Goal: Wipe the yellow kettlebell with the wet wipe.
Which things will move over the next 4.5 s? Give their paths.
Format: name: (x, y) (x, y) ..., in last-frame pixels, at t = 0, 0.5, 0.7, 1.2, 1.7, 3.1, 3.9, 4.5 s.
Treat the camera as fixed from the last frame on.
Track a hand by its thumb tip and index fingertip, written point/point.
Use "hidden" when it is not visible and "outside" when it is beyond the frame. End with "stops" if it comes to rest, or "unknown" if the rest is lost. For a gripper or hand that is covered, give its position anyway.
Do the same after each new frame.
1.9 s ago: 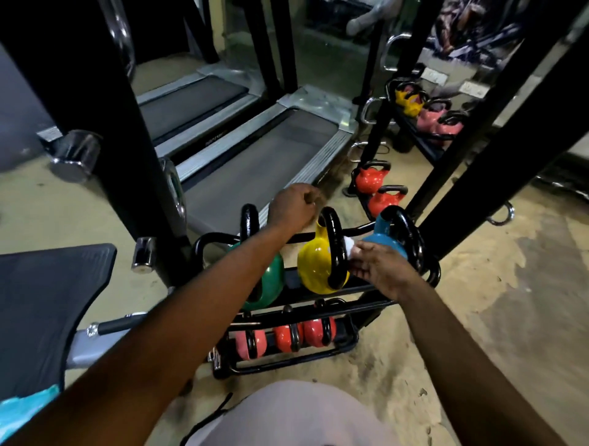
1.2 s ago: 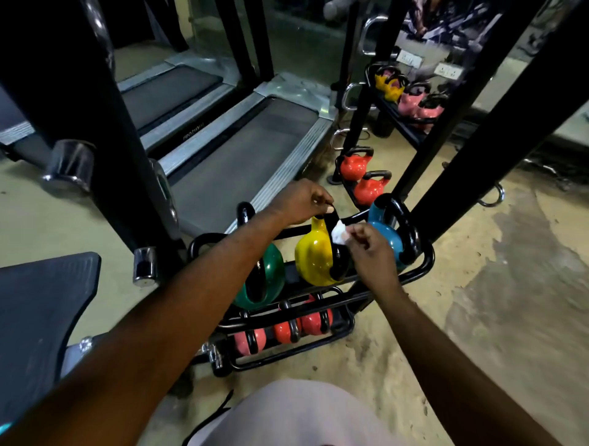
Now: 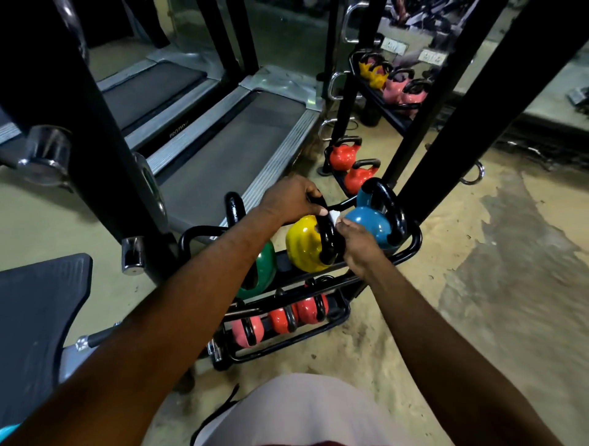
white wet wipe: (335, 217) (329, 238) (322, 250) (322, 247) (321, 244) hidden (339, 240) (367, 230)
left hand: (325, 213)/(319, 196) (330, 212)/(321, 199) (328, 210)/(319, 197) (326, 211)/(319, 197) (326, 212)/(319, 195) (326, 212)/(319, 194) (327, 213)/(319, 196) (352, 201)/(349, 193)
right hand: (335, 222)/(323, 224) (320, 236)/(324, 234) (320, 249)/(322, 243) (333, 233)/(321, 231) (321, 253)/(326, 256) (325, 268)/(321, 266) (338, 248)/(326, 239) (373, 230)/(372, 231)

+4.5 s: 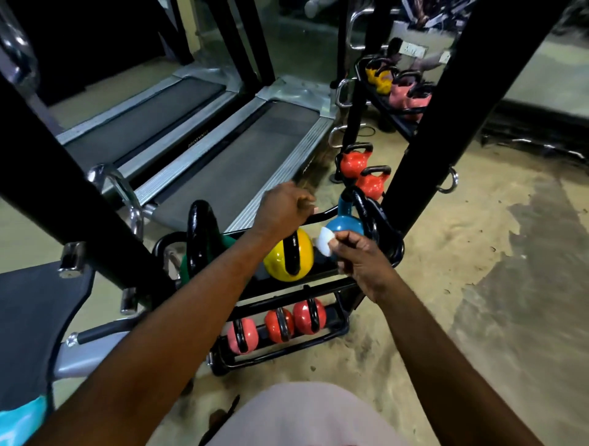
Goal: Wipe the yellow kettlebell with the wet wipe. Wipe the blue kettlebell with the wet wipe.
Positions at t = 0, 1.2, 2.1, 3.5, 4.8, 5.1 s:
white wet wipe: (325, 241) (377, 250) (372, 223) (357, 202) (359, 186) (349, 183)
left hand: (315, 211)/(313, 202) (370, 202)/(363, 191) (369, 197)/(365, 190) (364, 239)/(364, 216) (372, 230)/(367, 212) (376, 235)/(373, 218)
right hand: (331, 241)/(329, 241) (375, 255)/(378, 249) (372, 226)/(372, 222) (361, 201)/(353, 198) (358, 192)/(355, 193) (344, 184)/(351, 190)

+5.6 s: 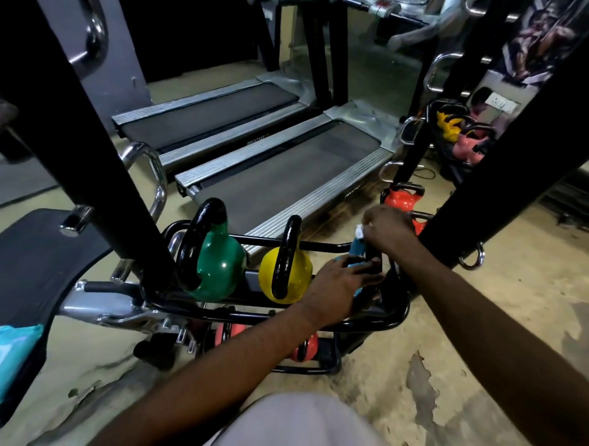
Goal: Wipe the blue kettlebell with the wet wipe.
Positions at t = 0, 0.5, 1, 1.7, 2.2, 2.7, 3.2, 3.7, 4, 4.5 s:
white wet wipe: (359, 231) (380, 245) (376, 248) (369, 251) (371, 255) (373, 263) (368, 268) (367, 271) (361, 279) (376, 288)
left hand: (373, 294)/(380, 277) (364, 300)/(377, 285) (361, 310)/(378, 295) (354, 319)/(368, 298) (353, 319)/(368, 299) (370, 233)/(372, 229) (371, 232)/(371, 229) (374, 231)/(371, 231) (373, 246)/(376, 238) (370, 251)/(375, 238)
right hand: (359, 227)/(365, 224) (377, 243)/(380, 249) (359, 245)/(359, 239) (372, 249)/(373, 250) (375, 256)/(375, 256) (376, 263)/(379, 267) (374, 271)/(374, 270) (369, 273)/(371, 268) (366, 288)/(364, 277) (378, 288)/(381, 284)

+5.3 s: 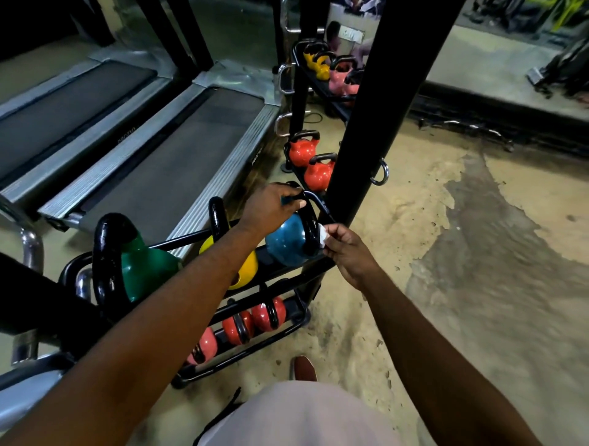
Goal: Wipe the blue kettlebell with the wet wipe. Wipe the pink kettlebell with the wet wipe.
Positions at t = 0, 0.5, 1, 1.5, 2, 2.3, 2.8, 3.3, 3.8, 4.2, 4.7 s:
white wet wipe: (323, 236) (304, 245) (321, 223) (321, 221) (321, 218) (323, 227) (310, 276) (256, 368) (214, 358) (191, 345) (197, 363)
left hand: (304, 202)/(299, 189) (304, 203)/(300, 189) (301, 204)/(299, 191) (300, 203)/(299, 192) (298, 203)/(297, 191) (293, 217)/(298, 192) (274, 302)/(284, 290) (215, 383)/(220, 373) (187, 359)/(192, 349) (187, 330)/(189, 322) (187, 327)/(189, 321)
right hand: (321, 237)/(317, 234) (307, 251)/(312, 252) (318, 231)/(313, 225) (297, 249)/(299, 242) (320, 226)/(312, 221) (320, 233)/(308, 227) (310, 287)/(311, 281) (260, 380)/(263, 371) (220, 362)/(221, 360) (195, 345)/(195, 341) (200, 364)/(200, 363)

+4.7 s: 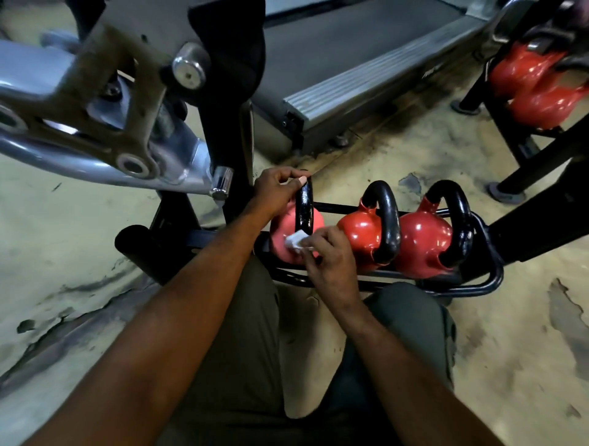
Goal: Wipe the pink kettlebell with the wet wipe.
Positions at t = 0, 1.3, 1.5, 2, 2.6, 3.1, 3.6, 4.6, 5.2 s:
white wet wipe: (297, 241) (301, 200) (298, 182) (302, 178) (307, 179) (312, 180) hidden hidden (316, 189)
left hand: (301, 181)/(307, 173) (295, 221)/(303, 209) (298, 231)/(305, 219) (307, 217)/(308, 203) (309, 214)/(308, 197) (305, 233)/(309, 206) (300, 238)/(309, 215) stops
right hand: (301, 246)/(303, 243) (312, 209)/(301, 200) (299, 183)/(294, 181) (322, 183)/(302, 176) (282, 163)/(282, 165) (314, 186)/(310, 188) (286, 185)/(290, 183) (288, 191)/(290, 180) (315, 202)/(314, 197)

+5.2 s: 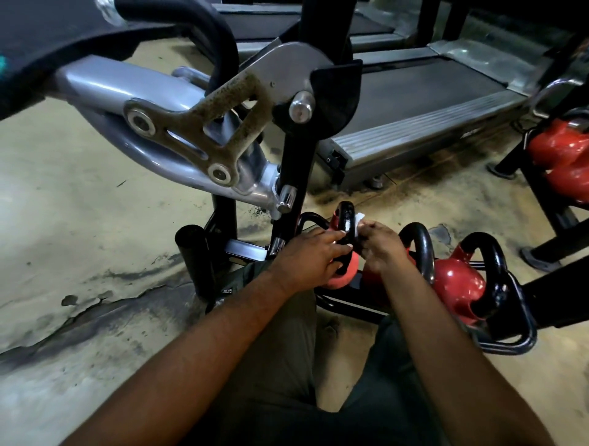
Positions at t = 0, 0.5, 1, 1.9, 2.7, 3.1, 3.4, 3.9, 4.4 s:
white wet wipe: (359, 220) (358, 226) (357, 233) (356, 244) (357, 242) (336, 249) (337, 262) (330, 247) (327, 258)
left hand: (341, 260)/(353, 241) (337, 273)/(345, 261) (343, 217)/(359, 208) (352, 211)/(348, 204) (353, 226)/(352, 215) (353, 228)/(353, 213) stops
right hand: (356, 231)/(357, 226) (332, 226)/(336, 219) (357, 238)/(360, 235) (356, 246)/(353, 244) (350, 249)/(345, 248) (336, 263)/(338, 253) (341, 277)/(343, 267) (343, 248)/(331, 245) (334, 270)/(328, 255)

